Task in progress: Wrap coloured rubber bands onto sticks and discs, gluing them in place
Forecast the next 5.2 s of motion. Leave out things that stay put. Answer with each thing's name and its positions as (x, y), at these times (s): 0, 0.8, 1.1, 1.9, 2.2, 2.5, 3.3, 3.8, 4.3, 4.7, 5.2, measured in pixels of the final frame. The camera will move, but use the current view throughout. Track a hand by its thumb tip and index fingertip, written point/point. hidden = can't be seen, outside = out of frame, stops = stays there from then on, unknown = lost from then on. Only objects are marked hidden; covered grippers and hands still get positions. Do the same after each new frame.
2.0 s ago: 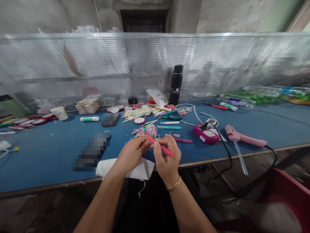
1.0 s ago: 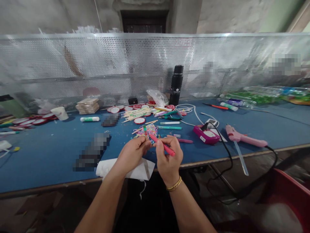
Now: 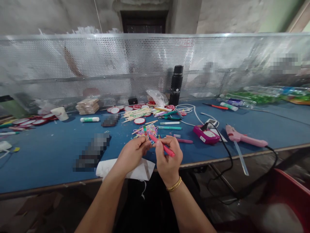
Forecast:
red marker pen: (162, 146) (163, 143) (162, 139) (166, 139) (171, 135) (181, 130) (181, 125) (163, 141) (171, 148) (169, 145) (167, 144)
translucent marker cap: (177, 135) (177, 135) (177, 135) (177, 135) (177, 135) (177, 135) (159, 139) (149, 141) (143, 136) (146, 138) (148, 141)
wooden craft stick with green and red tip: (146, 133) (145, 133) (145, 134) (152, 136) (145, 133) (145, 133) (145, 131) (143, 129) (141, 126) (143, 128) (147, 128)
left hand: (150, 142)/(146, 151) (150, 142)/(146, 151) (150, 142)/(146, 151) (154, 145)/(153, 153) (150, 141)/(148, 149) (149, 141)/(149, 147) (147, 141)/(151, 141) (153, 142)/(153, 150) (142, 135)/(145, 139) (145, 137)/(147, 141) (147, 137)/(149, 145)
right hand: (159, 143)/(158, 144) (159, 141)/(158, 139) (153, 140)/(154, 134) (154, 140)/(158, 135) (165, 136)/(163, 132) (182, 133)/(178, 130) (174, 131)/(174, 127) (156, 145)/(152, 143) (175, 145)/(166, 136) (173, 141)/(168, 144) (166, 140)/(166, 144)

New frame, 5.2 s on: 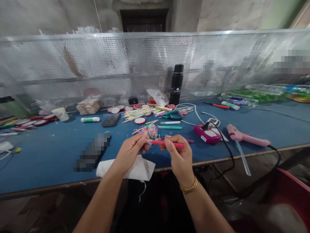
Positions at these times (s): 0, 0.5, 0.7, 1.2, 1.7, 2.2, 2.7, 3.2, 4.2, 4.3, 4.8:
red marker pen: (168, 144) (163, 142) (157, 143) (155, 145) stops
translucent marker cap: (149, 141) (147, 139) (140, 140) (143, 142) (142, 140) stops
left hand: (147, 137)/(150, 145) (145, 136)/(151, 143) (148, 139)/(150, 143) (151, 142)/(152, 146) (150, 140)/(149, 146) (148, 136)/(146, 148) (149, 137)/(147, 148) stops
right hand: (166, 140)/(166, 144) (167, 139)/(165, 146) (161, 141)/(159, 143) (156, 147)/(161, 149) (155, 147)/(155, 143) (157, 146)/(152, 144) (156, 146)/(154, 145) (159, 146)/(154, 144) (159, 146)/(155, 144) (159, 146)/(156, 145) (163, 148)/(155, 144)

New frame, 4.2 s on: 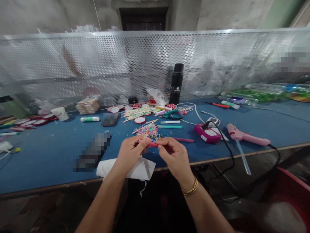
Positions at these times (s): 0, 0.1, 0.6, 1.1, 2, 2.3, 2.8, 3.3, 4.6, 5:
red marker pen: (155, 145) (154, 145) (154, 144) (172, 129) (177, 131) stops
translucent marker cap: (141, 140) (141, 141) (141, 140) (166, 129) stops
wooden craft stick with green and red tip: hidden hidden hidden (140, 124) (134, 126) (140, 130) (142, 129) (139, 127) (145, 121) (151, 125)
left hand: (151, 139)/(151, 149) (151, 140)/(151, 149) (150, 138)/(148, 149) (142, 137)/(146, 137) (141, 134)/(141, 135) (144, 135)/(145, 136) (148, 139)/(148, 141) (148, 137)/(146, 139) (153, 129)/(150, 131) (159, 136)/(155, 136)
right hand: (160, 146)/(156, 144) (159, 145)/(157, 145) (163, 147)/(156, 143) (181, 129)/(174, 128) (178, 135)/(176, 147) (174, 135)/(167, 136) (169, 137)/(166, 141) (163, 138)/(167, 146) (156, 140)/(157, 140) (157, 140)/(155, 143)

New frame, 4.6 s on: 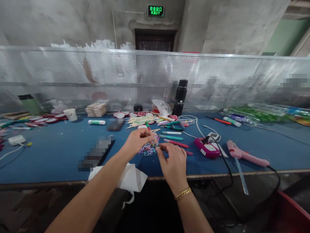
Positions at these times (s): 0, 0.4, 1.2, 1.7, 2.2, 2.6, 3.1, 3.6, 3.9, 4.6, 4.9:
wooden craft stick with green and red tip: (149, 129) (155, 134) (157, 136) (156, 135) (156, 138) (156, 137) (157, 138) (157, 139) (156, 141) (158, 142) (154, 138)
pink hot glue gun: (243, 153) (243, 153) (243, 153) (239, 149) (237, 149) (224, 151) (194, 156) (188, 160) (191, 153) (178, 148) (184, 150)
left hand: (156, 137)/(153, 139) (161, 144)/(157, 145) (159, 139)/(157, 141) (158, 136)/(158, 135) (158, 138)/(160, 138) (157, 138)/(157, 136) (159, 140)/(159, 138) (159, 139)/(158, 138) (160, 142)/(153, 141) (157, 137)/(158, 138) (154, 131)/(154, 133)
right hand: (158, 148)/(158, 149) (158, 148)/(157, 151) (157, 149)/(158, 155) (241, 149)/(240, 147) (239, 151)/(238, 153) unknown

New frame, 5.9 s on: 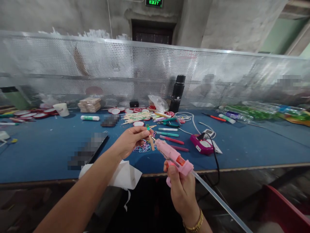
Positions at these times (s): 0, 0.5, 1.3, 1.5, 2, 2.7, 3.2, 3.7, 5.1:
left hand: (150, 132)/(151, 133) (151, 131)/(151, 133) (148, 129)/(149, 131) (148, 129)/(149, 130) (147, 128)/(148, 130) (149, 129)/(150, 132) (148, 128)/(149, 130) (146, 127)/(146, 128) (147, 128)/(148, 130)

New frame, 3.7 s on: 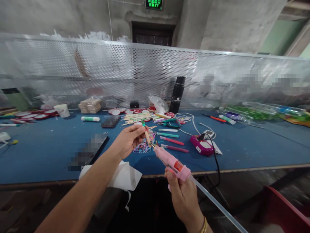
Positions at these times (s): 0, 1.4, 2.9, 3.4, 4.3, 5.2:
pink hot glue gun: (173, 164) (172, 158) (172, 161) (172, 164) (182, 165) (232, 149)
right hand: (169, 172)/(162, 170) (168, 167)/(163, 163) (168, 168)/(162, 161) (168, 171)/(163, 160) (180, 174)/(175, 163) (243, 153)/(235, 148)

